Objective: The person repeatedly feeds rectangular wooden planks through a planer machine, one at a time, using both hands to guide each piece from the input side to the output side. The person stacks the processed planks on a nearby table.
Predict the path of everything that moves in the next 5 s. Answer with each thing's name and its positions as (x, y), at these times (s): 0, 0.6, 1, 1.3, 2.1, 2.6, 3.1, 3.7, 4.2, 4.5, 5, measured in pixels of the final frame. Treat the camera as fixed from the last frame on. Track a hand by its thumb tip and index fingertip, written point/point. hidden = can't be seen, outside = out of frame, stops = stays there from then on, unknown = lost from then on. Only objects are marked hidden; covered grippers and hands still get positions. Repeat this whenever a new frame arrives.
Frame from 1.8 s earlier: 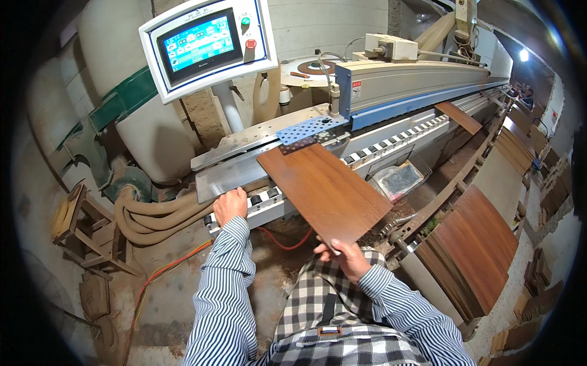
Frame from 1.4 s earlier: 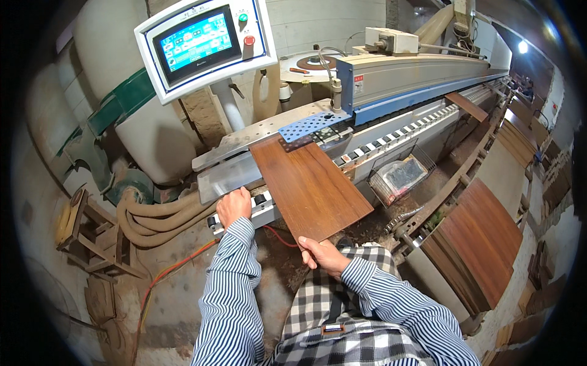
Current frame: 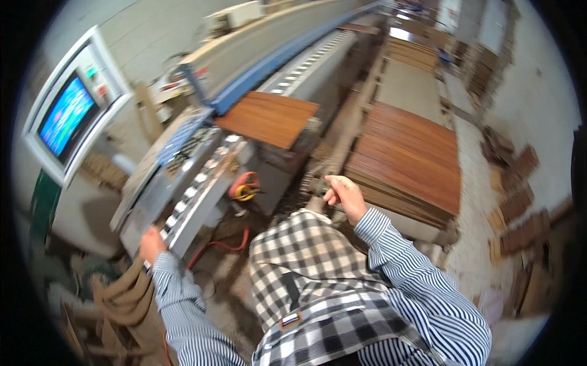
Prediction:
brown wooden plank: (405, 168) (405, 171) (394, 172) (366, 173) (209, 189) (211, 189) (237, 160) (358, 29) stops
brown wooden plank: hidden hidden hidden hidden (402, 169) (402, 169) (402, 169) (402, 169) (405, 173) (400, 176) (376, 182)
right hand: (337, 180)/(329, 180) (450, 217)/(452, 214) (423, 218)/(414, 222) (396, 228)/(387, 229) (226, 235)/(228, 248) (222, 235)/(231, 247) (244, 198)/(254, 217) (324, 174)/(316, 178) (449, 218)/(458, 209) (450, 218)/(443, 222) (401, 232)/(395, 223)

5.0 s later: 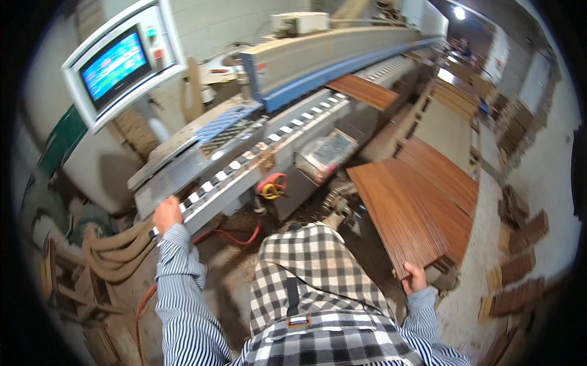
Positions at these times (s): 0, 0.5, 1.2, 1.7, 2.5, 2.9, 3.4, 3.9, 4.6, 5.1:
brown wooden plank: (396, 212) (278, 181) (230, 181) (246, 172) (301, 137) (414, 62) stops
brown wooden plank: hidden (422, 209) (422, 209) (422, 209) (422, 209) (422, 209) (417, 210) (386, 206) (231, 177) (218, 178)
right hand: (408, 264)/(403, 255) (313, 227)/(306, 216) (241, 235)/(240, 242) (259, 217)/(257, 228) (326, 172)/(319, 180) (433, 254)/(444, 246) (448, 258)/(444, 261) (415, 261)/(408, 255) (256, 223)/(244, 229) (241, 230)/(242, 247)

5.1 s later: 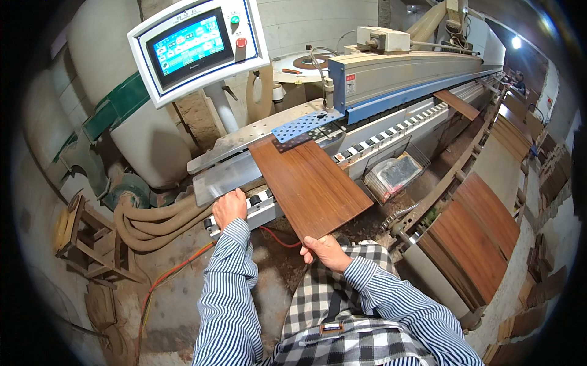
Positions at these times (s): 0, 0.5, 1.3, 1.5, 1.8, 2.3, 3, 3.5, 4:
brown wooden plank: (310, 186) (339, 174) (451, 137) stops
brown wooden plank: (468, 247) (468, 247) (468, 247) (468, 247) (464, 249) (458, 251) (365, 199) (307, 189) (310, 187)
right hand: (307, 237)/(302, 253) (334, 221)/(328, 237) (406, 207)/(395, 212) (449, 268)/(453, 259) (481, 298)/(492, 298) (470, 306)/(471, 300) (391, 258)/(388, 244) (308, 250)/(302, 243) (306, 246)/(302, 246)

